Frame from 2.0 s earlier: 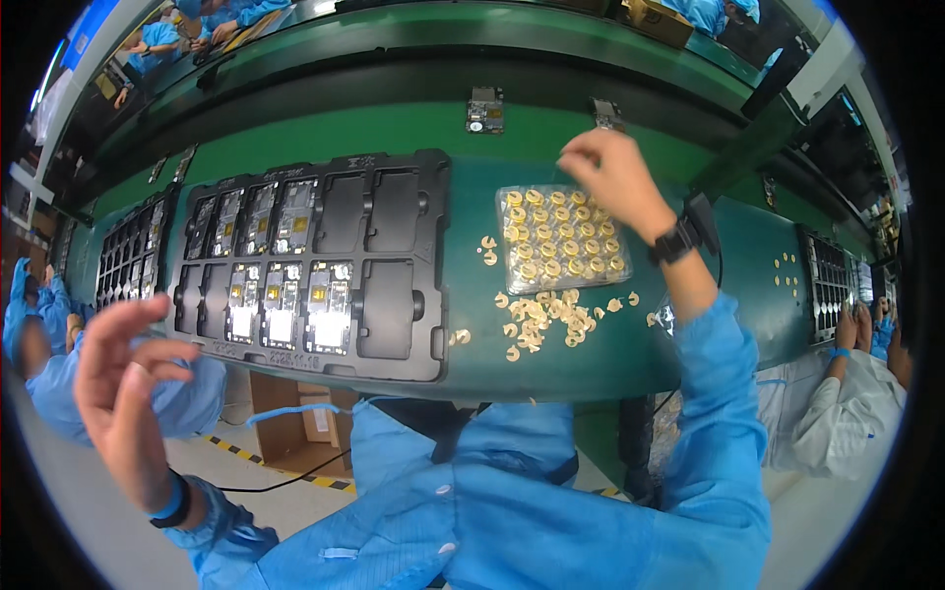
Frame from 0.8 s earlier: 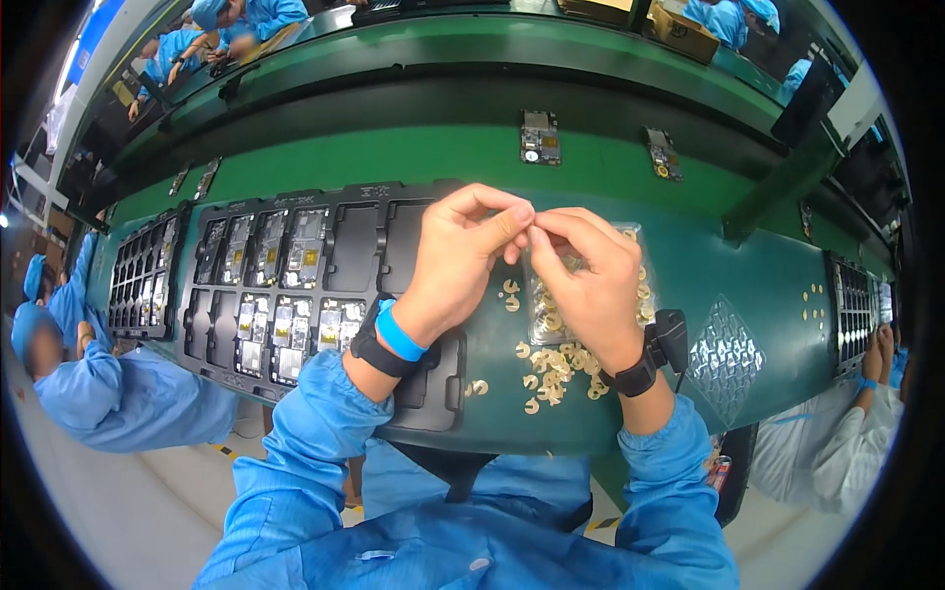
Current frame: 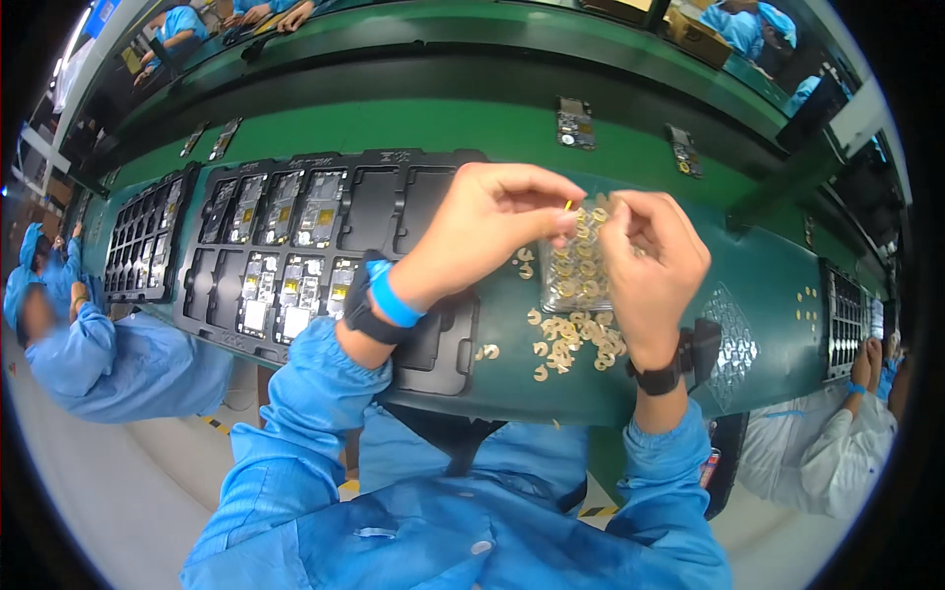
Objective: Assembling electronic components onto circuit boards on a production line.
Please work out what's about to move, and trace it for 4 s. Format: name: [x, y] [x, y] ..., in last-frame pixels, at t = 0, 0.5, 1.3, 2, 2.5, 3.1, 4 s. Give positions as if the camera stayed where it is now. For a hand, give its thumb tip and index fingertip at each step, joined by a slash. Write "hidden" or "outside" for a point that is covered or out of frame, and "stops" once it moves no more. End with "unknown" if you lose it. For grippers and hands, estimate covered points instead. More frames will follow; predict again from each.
yellow-rimmed round pad: [569, 206] [609, 327] [646, 283] [655, 300] [660, 294] [492, 416] [494, 421]
circuit board with silver shield: [574, 122] [574, 122] [574, 122] [623, 134] [600, 116] [529, 360] [527, 374]
left hand: [567, 223]/[580, 197] [583, 350]/[615, 309] [631, 301]/[664, 264] [622, 157]/[603, 136] [584, 129]/[586, 127] [473, 415]/[501, 365] [486, 436]/[502, 377]
right hand: [615, 211]/[615, 202] [623, 334]/[622, 321] [654, 288]/[650, 288] [651, 313]/[661, 313] [658, 306]/[661, 308] [509, 421]/[518, 413] [516, 429]/[522, 420]

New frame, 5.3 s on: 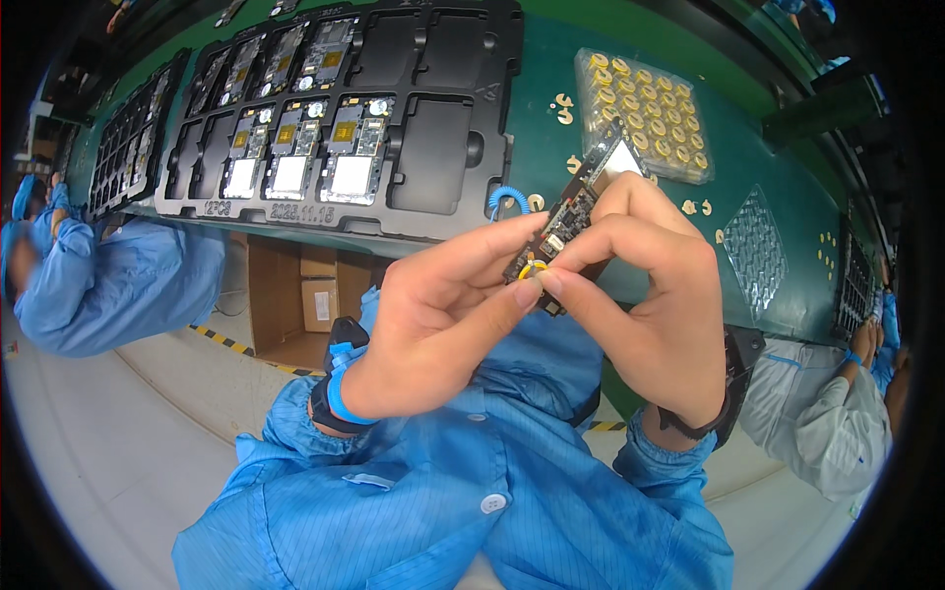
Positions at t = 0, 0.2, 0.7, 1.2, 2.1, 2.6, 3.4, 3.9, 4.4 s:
yellow-rimmed round pad: [533, 271] [531, 271] [526, 267] [527, 265] [509, 242] hidden hidden hidden hidden
circuit board with silver shield: [576, 215] [569, 215] [575, 211] [602, 193] [605, 186] [671, 200] [812, 35] stops
yellow-rimmed round pad: hidden hidden hidden hidden hidden hidden hidden [599, 51] [599, 27]
left hand: [526, 295]/[543, 215] [522, 297]/[542, 217] [522, 284]/[539, 209] [526, 280]/[542, 204] [508, 231]/[523, 192] [525, 245]/[524, 208] [575, 90]/[561, 77] [570, 38]/[565, 35] [594, 20]/[597, 18]
right hand: [563, 281]/[574, 271] [563, 282]/[571, 273] [551, 297]/[558, 274] [553, 288]/[553, 254] [581, 249]/[595, 209] [576, 243]/[593, 210] [655, 54]/[657, 56] [607, 51]/[609, 46] [605, 30]/[596, 30]

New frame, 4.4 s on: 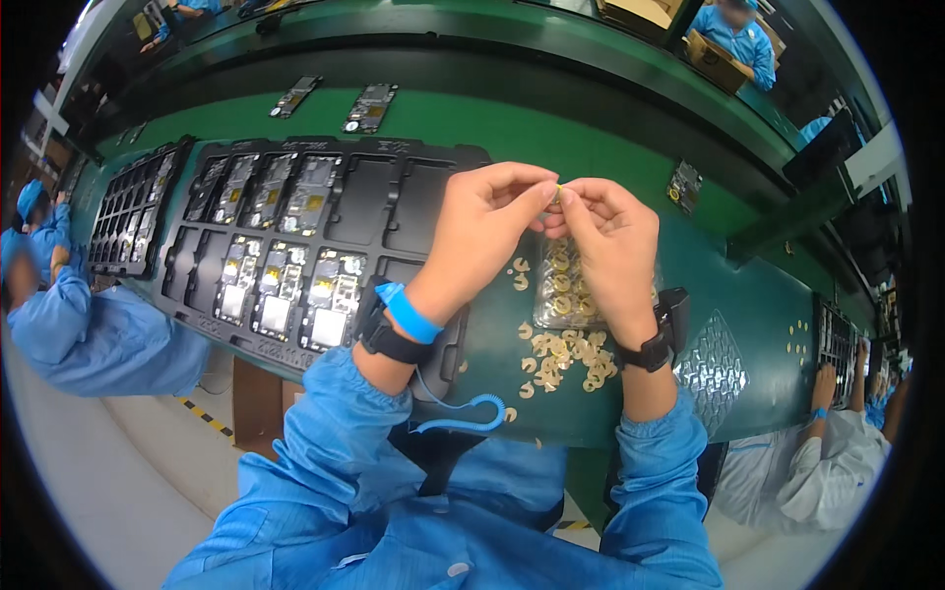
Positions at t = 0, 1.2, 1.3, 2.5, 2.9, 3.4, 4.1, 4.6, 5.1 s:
yellow-rimmed round pad: [558, 193] [503, 195] [490, 200] [571, 220] [551, 225] [551, 219] [560, 232] [562, 244] [562, 242]
circuit board with silver shield: [371, 108] [371, 108] [371, 108] [371, 108] [438, 113] [459, 93] [623, 193] [610, 195] [613, 202]
left hand: [552, 190]/[558, 182] [508, 215]/[515, 172] [491, 219]/[497, 166] [420, 125]/[411, 98] [432, 130]/[409, 122] [462, 122]/[447, 109] [547, 207]/[569, 195] [556, 225]/[570, 209] [559, 232]/[577, 214]
right hand: [564, 196]/[556, 193] [554, 233]/[559, 228] [543, 250]/[548, 243] [581, 222]/[575, 231] [563, 229]/[562, 236] [561, 225]/[561, 231] [572, 242]/[577, 235] [577, 249]/[585, 242] [576, 247]/[582, 245]

